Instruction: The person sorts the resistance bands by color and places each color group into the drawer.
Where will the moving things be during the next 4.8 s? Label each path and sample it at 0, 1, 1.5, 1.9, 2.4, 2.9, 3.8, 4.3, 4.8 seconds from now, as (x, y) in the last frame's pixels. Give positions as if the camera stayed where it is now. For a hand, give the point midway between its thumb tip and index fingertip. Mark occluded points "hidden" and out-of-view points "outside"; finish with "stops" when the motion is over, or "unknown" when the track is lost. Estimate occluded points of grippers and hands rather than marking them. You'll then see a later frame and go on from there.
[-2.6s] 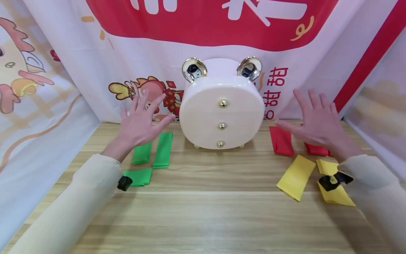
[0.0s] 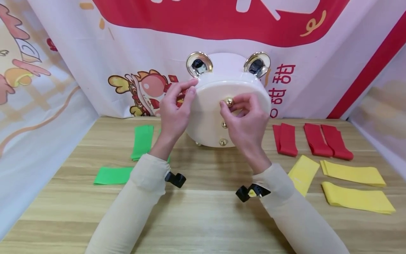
white top drawer with gold knob: (228, 99) (229, 103) (231, 105) (231, 107) (231, 109) (230, 111) stops
right hand: (225, 101) (227, 107) (229, 112) (229, 116) (228, 121) (228, 123) (228, 128) (261, 104) (288, 94)

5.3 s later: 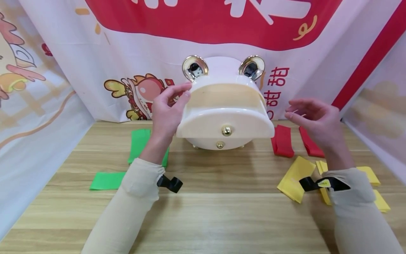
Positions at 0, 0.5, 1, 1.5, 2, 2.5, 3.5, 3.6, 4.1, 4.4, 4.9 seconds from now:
red resistance band: (283, 141) (283, 141) (283, 141) (280, 140) (279, 137) (283, 131) (277, 129) (277, 128) (285, 119) (286, 113) (296, 93)
right hand: (284, 107) (282, 126) (278, 144) (275, 150) (279, 138) (283, 121) (288, 105) (289, 103) (297, 93) (298, 86) (312, 58)

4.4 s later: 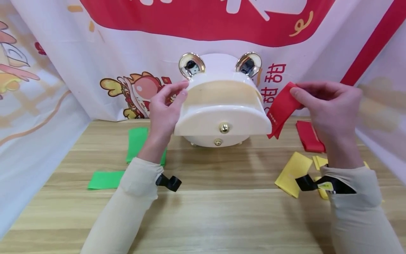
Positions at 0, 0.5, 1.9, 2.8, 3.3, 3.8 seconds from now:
red resistance band: (282, 109) (290, 89) (264, 79) (239, 92) (221, 96) (203, 104)
right hand: (295, 82) (308, 54) (277, 45) (244, 70) (220, 84) (203, 96)

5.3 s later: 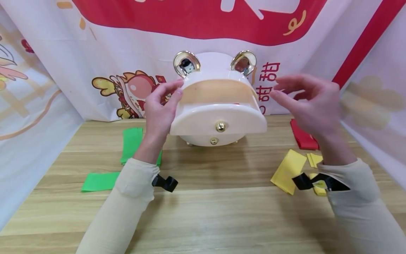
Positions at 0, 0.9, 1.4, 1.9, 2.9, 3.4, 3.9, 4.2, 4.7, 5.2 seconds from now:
red resistance band: (303, 137) (303, 137) (303, 137) (303, 137) (301, 134) (301, 131) (304, 128) (302, 126) (294, 124) (290, 125)
right hand: (271, 84) (304, 116) (304, 132) (304, 141) (301, 146) (303, 133) (309, 119) (312, 111) (310, 104) (306, 101)

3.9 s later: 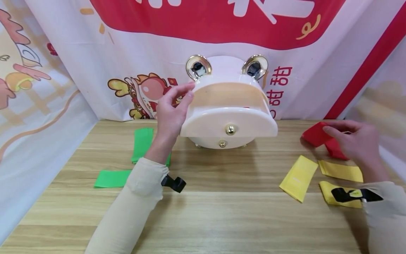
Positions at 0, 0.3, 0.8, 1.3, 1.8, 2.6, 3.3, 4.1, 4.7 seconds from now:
red resistance band: (316, 133) (314, 131) (306, 129) (301, 130) (298, 129) (296, 130) (297, 111) (275, 70) (266, 85)
right hand: (321, 124) (324, 117) (323, 109) (319, 107) (315, 104) (308, 104) (314, 76) (301, 22) (276, 53)

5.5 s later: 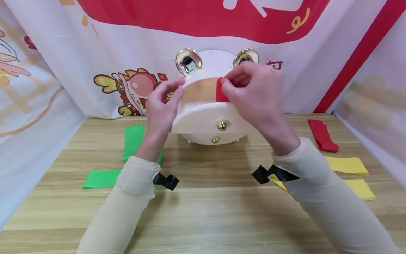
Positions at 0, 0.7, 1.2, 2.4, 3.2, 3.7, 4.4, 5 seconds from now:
red resistance band: (223, 92) (242, 102) stops
red resistance band: (322, 135) (322, 135) (322, 135) (322, 135) (322, 135) (322, 135) (322, 135) (330, 132)
right hand: (222, 78) (205, 89) (226, 78) (326, 112) (323, 130) (322, 141) (323, 142) (335, 122)

